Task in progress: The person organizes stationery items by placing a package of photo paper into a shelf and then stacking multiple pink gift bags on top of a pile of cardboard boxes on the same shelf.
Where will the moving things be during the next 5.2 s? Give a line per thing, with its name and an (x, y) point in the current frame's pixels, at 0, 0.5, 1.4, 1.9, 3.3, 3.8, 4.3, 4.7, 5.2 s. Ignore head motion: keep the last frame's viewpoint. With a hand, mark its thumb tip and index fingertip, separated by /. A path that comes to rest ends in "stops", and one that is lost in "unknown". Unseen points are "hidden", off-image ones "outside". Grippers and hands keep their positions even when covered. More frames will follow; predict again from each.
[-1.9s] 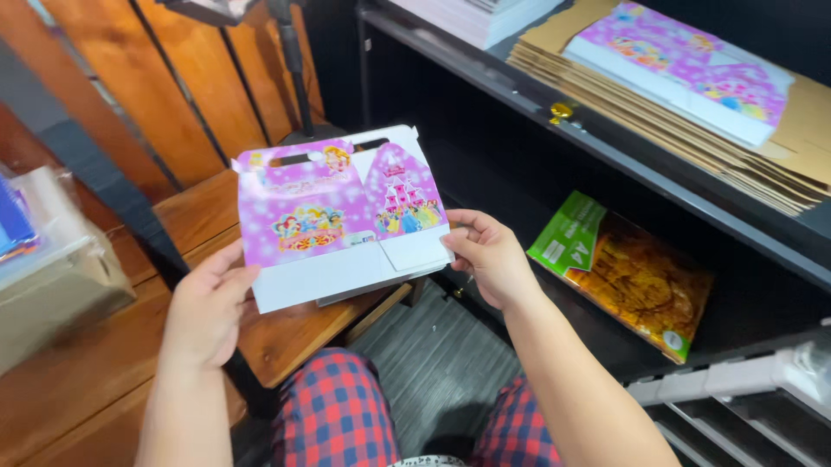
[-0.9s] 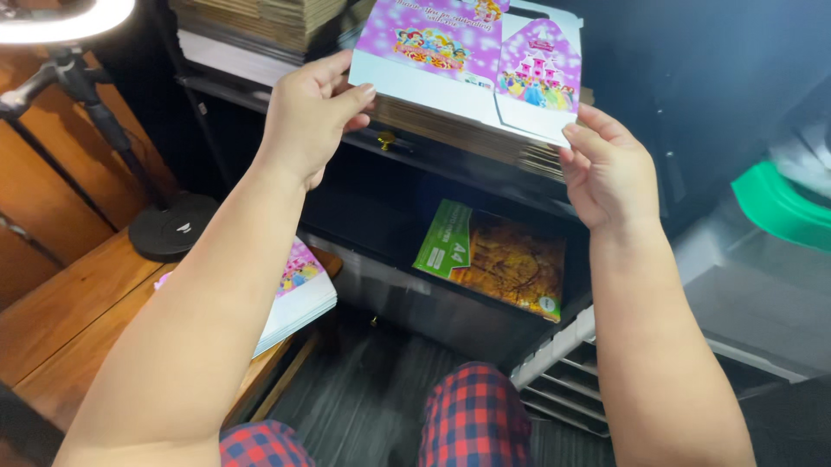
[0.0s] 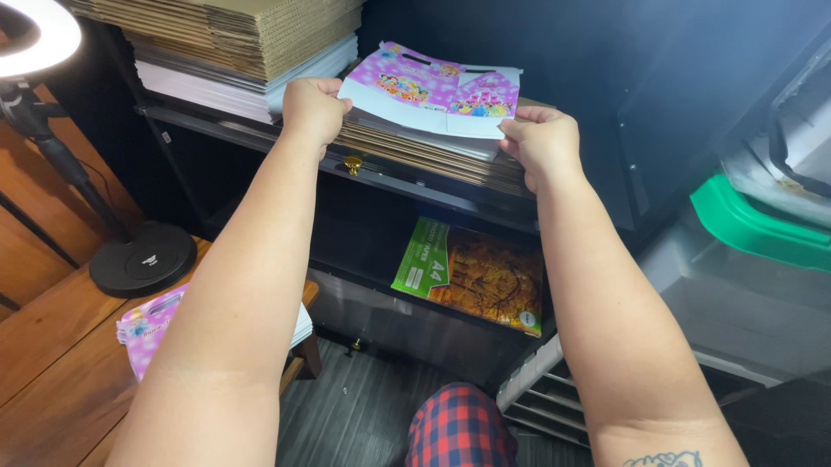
flat pink princess gift box: (432, 93) (433, 105) (428, 111) (407, 109) stops
flat pink princess gift box: (158, 327) (158, 327) (158, 327) (158, 327) (186, 336) stops
left hand: (350, 104)/(341, 84) (354, 116)/(344, 103) (360, 119)/(344, 108) (281, 213)/(273, 192) (162, 389)/(125, 370) (144, 374)/(118, 353) (135, 366)/(118, 350) (133, 357)/(115, 343) (154, 390)/(133, 376)
right hand: (501, 120)/(510, 114) (498, 136)/(500, 130) (471, 157)/(485, 156) (400, 178)/(404, 169) (272, 349)/(269, 335) stops

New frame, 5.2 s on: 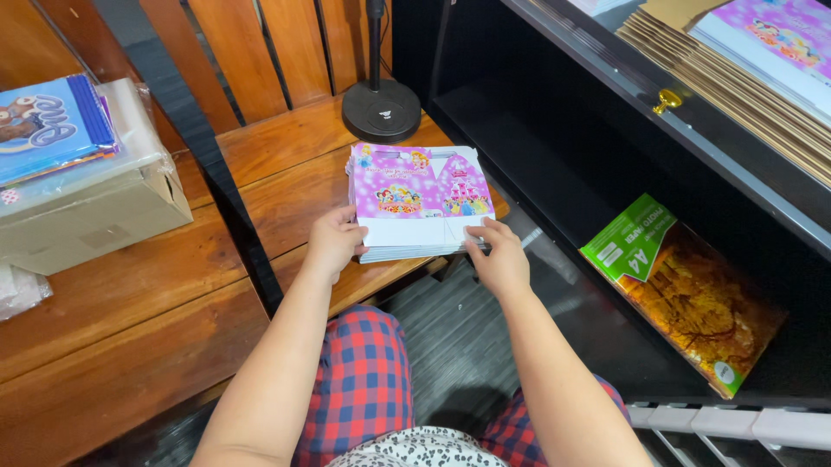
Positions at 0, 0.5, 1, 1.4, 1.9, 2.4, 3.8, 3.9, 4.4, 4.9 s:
flat pink princess gift box: (419, 196) (413, 199) (386, 201) (396, 184) (503, 131) outside outside outside outside outside
left hand: (369, 228)/(356, 208) (349, 233)/(341, 209) (319, 246)/(311, 218) (322, 235)/(315, 205) (389, 187)/(384, 151) (661, 64)/(679, 18) (778, 34)/outside (786, 25)/outside (778, 27)/(763, 2) (781, 6)/(761, 4)
right hand: (468, 243)/(468, 232) (483, 229)/(490, 218) (467, 229)/(471, 215) (475, 222)/(478, 207) (606, 198)/(615, 173) outside outside outside outside outside

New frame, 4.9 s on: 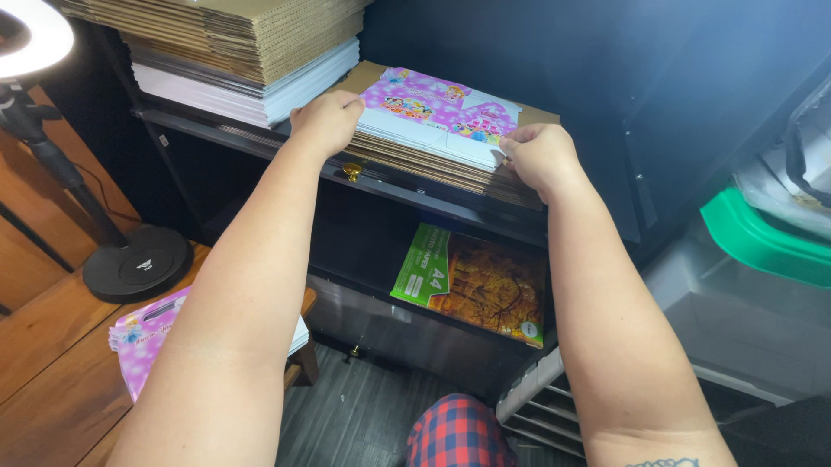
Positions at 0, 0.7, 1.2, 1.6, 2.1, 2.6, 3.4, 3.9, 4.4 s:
flat pink princess gift box: (435, 114) (428, 115) (429, 114) (428, 113) (427, 113) (429, 114) (403, 125) stops
flat pink princess gift box: (145, 335) (145, 335) (145, 335) (145, 335) (145, 335) (145, 335) (145, 335) (101, 383) (89, 380)
left hand: (363, 99)/(363, 97) (376, 137)/(357, 106) (368, 138)/(356, 107) (366, 137)/(355, 106) (364, 133)/(354, 105) (361, 131)/(354, 105) (110, 404)/(98, 394) (133, 407)/(121, 397) (143, 403)/(125, 390)
right hand: (503, 146)/(502, 143) (477, 171)/(506, 145) (475, 178)/(499, 149) (475, 177)/(499, 148) (478, 171)/(504, 142) (475, 169)/(503, 146) (305, 284)/(304, 274) (281, 336)/(283, 312) (280, 332)/(287, 310)

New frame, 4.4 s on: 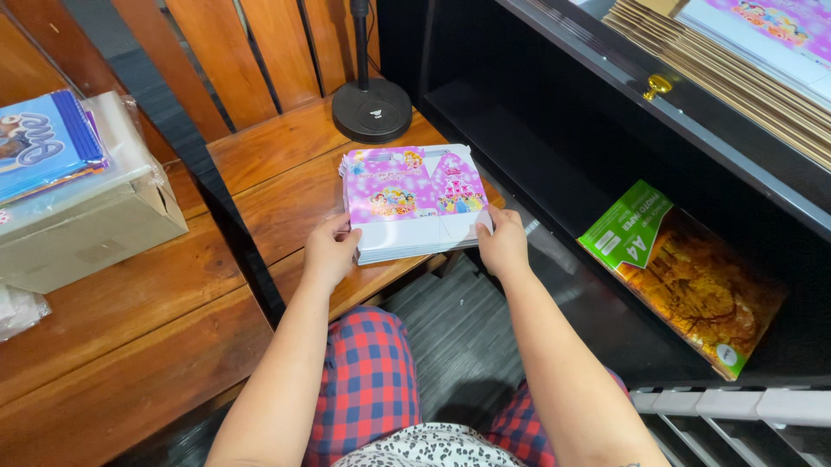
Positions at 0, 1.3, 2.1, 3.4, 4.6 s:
flat pink princess gift box: (415, 200) (399, 184) (514, 135) outside (781, 43)
left hand: (365, 231)/(354, 215) (337, 226)/(324, 200) (389, 185)/(375, 137) outside (747, 33)/outside
right hand: (480, 226)/(491, 209) (483, 216)/(484, 200) (646, 227)/(661, 182) outside outside

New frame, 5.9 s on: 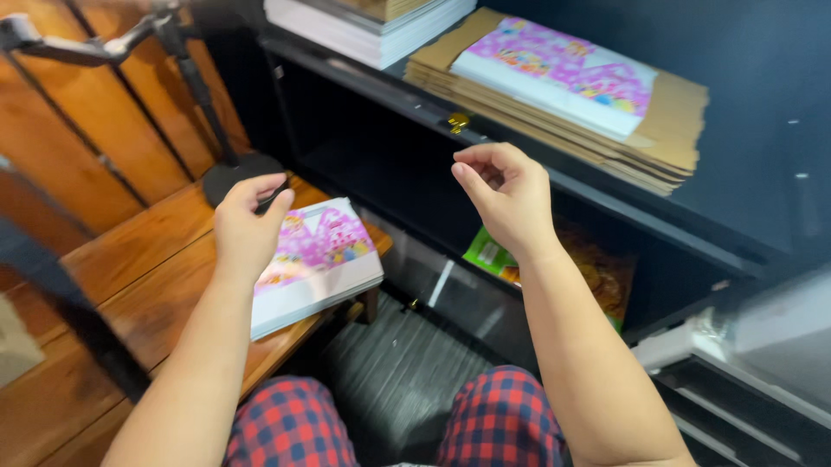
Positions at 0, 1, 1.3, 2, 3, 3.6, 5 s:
flat pink princess gift box: (312, 262) (271, 264) (269, 264) (272, 264) (262, 259) (231, 260) (553, 61)
left hand: (287, 194)/(282, 179) (243, 305)/(230, 290) (242, 307)/(229, 290) (246, 302)/(234, 289) (221, 308)/(206, 288) (177, 323)/(160, 297) (439, 75)/(441, 42)
right hand: (458, 168)/(460, 156) (354, 274)/(372, 250) (354, 276)/(369, 253) (348, 267)/(367, 246) (342, 264)/(351, 250) (332, 264)/(332, 257) (665, 131)/(665, 113)

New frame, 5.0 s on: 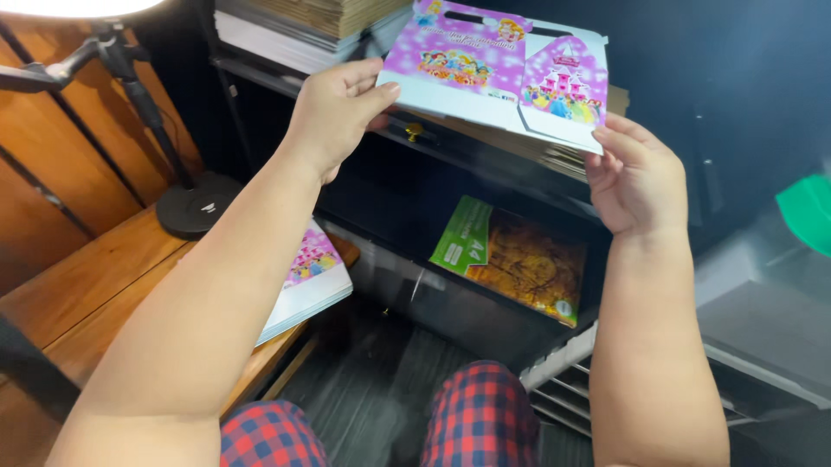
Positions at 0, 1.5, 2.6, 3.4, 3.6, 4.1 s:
flat pink princess gift box: (496, 75) (495, 80) (476, 81) stops
flat pink princess gift box: (309, 275) (309, 275) (309, 275) (260, 281) stops
left hand: (396, 90)/(395, 61) (434, 87)/(418, 61) (369, 108)/(368, 82) (202, 335)/(186, 321) (215, 336)/(193, 320) (216, 339)/(190, 318)
right hand: (595, 131)/(594, 116) (571, 108)/(573, 100) (533, 72)/(528, 70) (324, 280)/(333, 256) (316, 289)/(331, 265) (313, 294)/(332, 271)

